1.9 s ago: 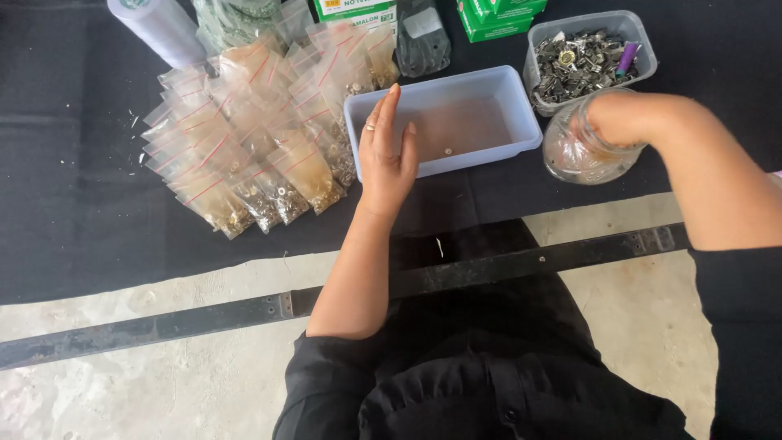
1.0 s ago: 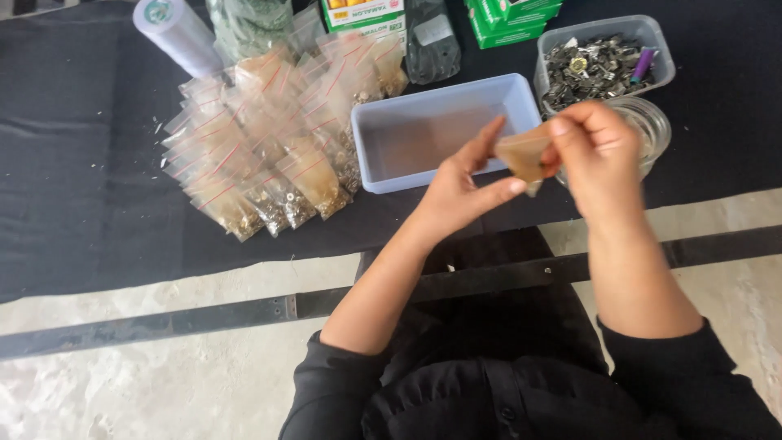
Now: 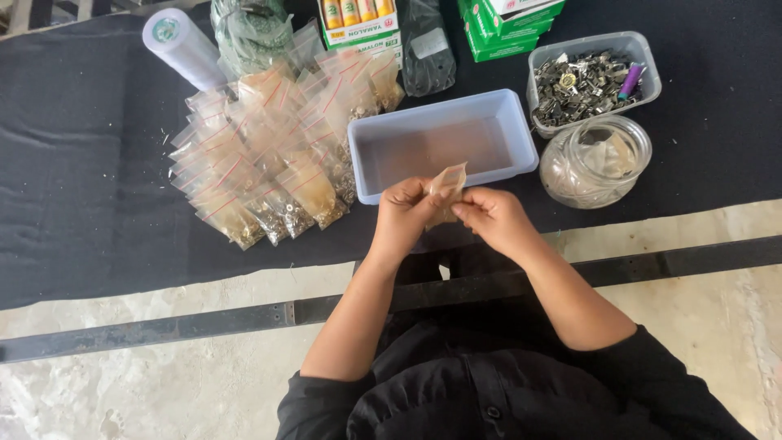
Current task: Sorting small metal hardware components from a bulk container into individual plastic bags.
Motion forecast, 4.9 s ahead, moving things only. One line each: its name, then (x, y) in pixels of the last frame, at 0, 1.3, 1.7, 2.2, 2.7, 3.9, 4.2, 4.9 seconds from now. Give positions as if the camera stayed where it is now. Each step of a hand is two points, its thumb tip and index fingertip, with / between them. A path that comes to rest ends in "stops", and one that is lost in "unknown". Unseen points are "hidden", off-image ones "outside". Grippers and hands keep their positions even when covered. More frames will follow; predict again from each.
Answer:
small clear zip bag: (445, 193) (408, 145) (397, 148) (396, 153) (402, 154) stops
first bunch of small metal hooks: hidden hidden (589, 90) (600, 79) (628, 58) (633, 57) (638, 55) (650, 50)
left hand: (449, 194)/(448, 192) (381, 136)/(406, 117) (393, 131)/(401, 163) (387, 136)/(395, 148) (397, 140)/(403, 123) (396, 138)/(405, 126) stops
right hand: (455, 209)/(456, 211) (590, 109)/(583, 88) (589, 106)/(584, 93) (609, 73)/(606, 60) (636, 38)/(634, 41) (645, 29)/(639, 41) (572, 82)/(572, 80) (668, 12)/(656, 31)

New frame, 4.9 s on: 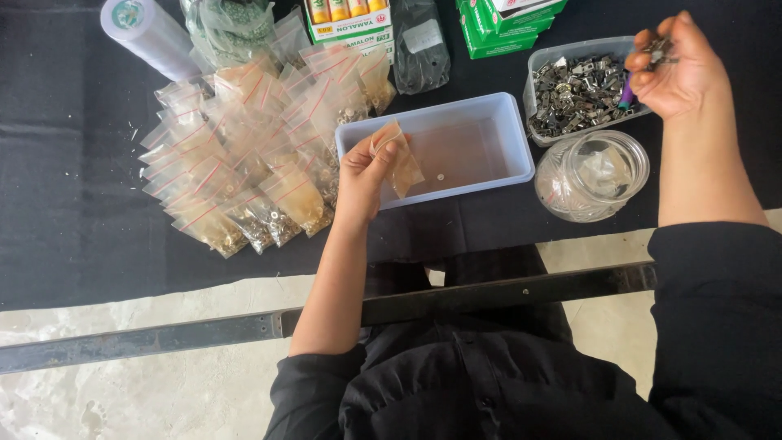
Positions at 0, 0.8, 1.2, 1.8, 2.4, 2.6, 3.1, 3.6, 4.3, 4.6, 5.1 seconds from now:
small clear zip bag: (398, 159) (396, 159) (396, 159) (403, 155) (403, 165) (406, 166) (414, 176) (422, 170) (415, 147) stops
first bunch of small metal hooks: (657, 53) (625, 61) (627, 68) (626, 73) (613, 63) (480, 166) hidden hidden (450, 127) (437, 133) (442, 121)
left hand: (391, 144)/(401, 132) (390, 144)/(402, 139) (391, 144)/(398, 150) (384, 141)/(399, 143) (403, 152)/(410, 144) (421, 160)/(417, 145) (437, 182)/(438, 147) (435, 183)/(441, 151) (426, 160)/(418, 123) stops
right hand: (679, 12)/(665, 32) (620, 42)/(626, 40) (612, 46)/(619, 47) (610, 52)/(615, 49) (620, 22)/(610, 31) (459, 149)/(448, 135) (428, 181)/(422, 180) (446, 176)/(436, 175) (442, 120)/(433, 114) (438, 126)/(427, 125) (437, 126)/(425, 120)

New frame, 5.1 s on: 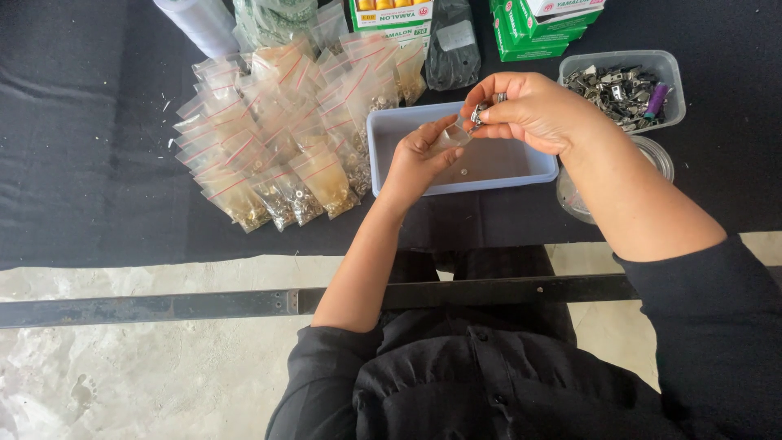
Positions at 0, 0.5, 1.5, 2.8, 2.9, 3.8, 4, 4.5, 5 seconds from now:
first bunch of small metal hooks: (484, 111) (486, 107) (474, 116) (455, 130) (453, 131) hidden hidden hidden hidden
left hand: (460, 151)/(457, 115) (458, 150)/(455, 117) (457, 150)/(453, 116) (455, 149)/(454, 119) (459, 152)/(451, 123) stops
right hand: (479, 116)/(467, 110) (462, 119)/(459, 118) (468, 125)/(456, 116) (460, 121)/(453, 116) (468, 130)/(452, 121) (453, 137)/(441, 135) (453, 130)/(446, 128) (463, 130)/(450, 131) (462, 124)/(446, 127)

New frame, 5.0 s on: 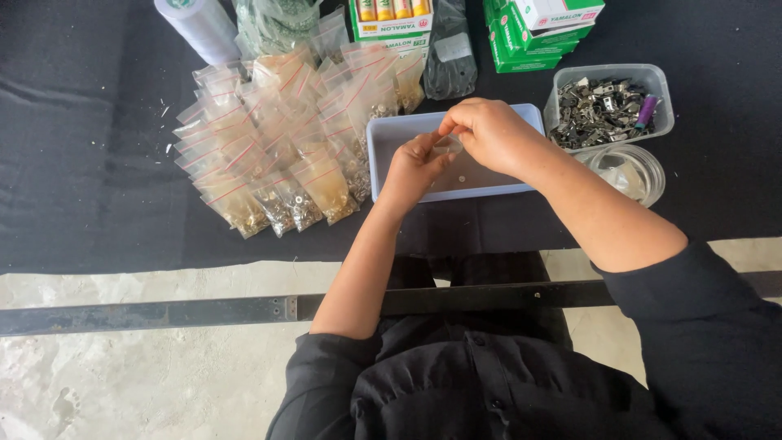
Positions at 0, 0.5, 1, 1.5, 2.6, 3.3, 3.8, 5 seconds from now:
second bunch of small metal hooks: hidden hidden (622, 108) (615, 108) (625, 113) (635, 99) (644, 102) (639, 108)
right hand: (463, 133)/(447, 135) (631, 96)/(609, 94) (635, 117)/(604, 111) (617, 116)/(610, 107) (625, 108)/(622, 103) (648, 72)/(634, 74) (631, 80)/(623, 83) (633, 95)/(622, 81)

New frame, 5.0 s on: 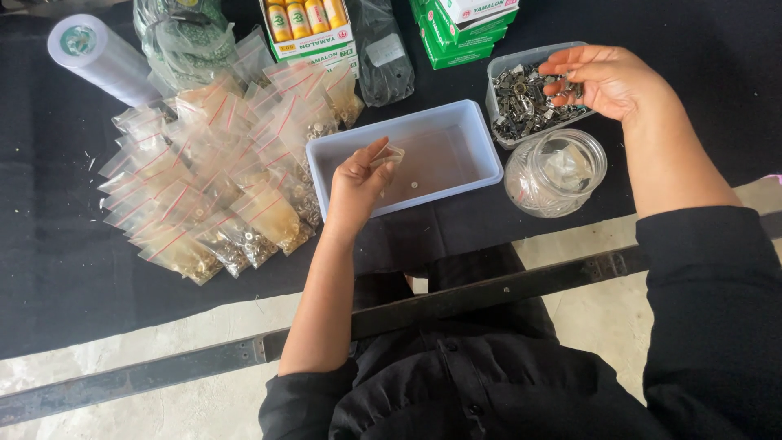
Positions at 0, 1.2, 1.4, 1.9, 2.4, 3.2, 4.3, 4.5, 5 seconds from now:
second bunch of small metal hooks: (571, 89) (570, 77) (592, 63) (572, 87) (553, 104) (577, 88) (411, 158) (414, 156) (405, 145)
right hand: (563, 77)/(549, 64) (565, 73)/(560, 76) (592, 51)/(589, 57) (564, 60)/(555, 57) (535, 90)/(524, 87) (563, 59)/(558, 70) (392, 146)/(394, 155) (386, 136)/(388, 147) (386, 127)/(381, 124)

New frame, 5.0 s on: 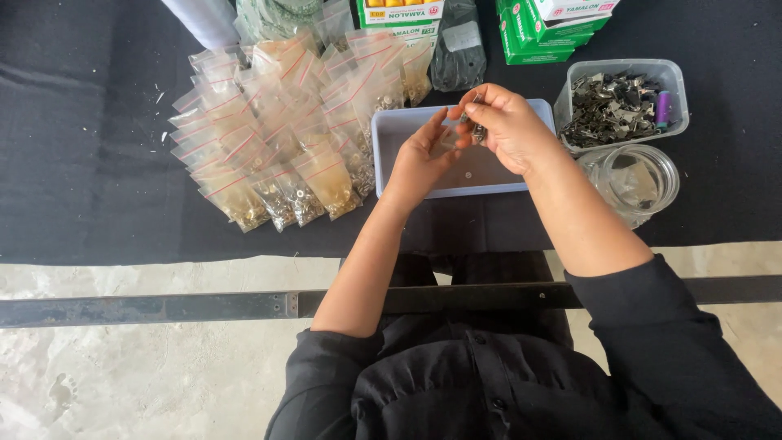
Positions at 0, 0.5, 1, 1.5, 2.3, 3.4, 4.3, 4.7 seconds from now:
small clear zip bag: (447, 142) (450, 137) (451, 138) (447, 142) (447, 141) (456, 140) (460, 152) (461, 157)
second bunch of small metal hooks: (479, 128) (474, 121) (466, 125) (455, 138) (453, 132) hidden hidden hidden
left hand: (459, 154)/(447, 109) (460, 154)/(447, 108) (460, 152)/(448, 108) (457, 152)/(446, 109) (455, 157)/(445, 111) (444, 133)/(429, 100) (470, 163)/(476, 139) (462, 146)/(466, 152)
right hand: (465, 107)/(460, 104) (475, 110)/(485, 100) (470, 113)/(478, 105) (471, 112)/(477, 104) (463, 134)/(459, 129) (459, 134)/(459, 139) (470, 138)/(463, 138) (475, 143)/(469, 142)

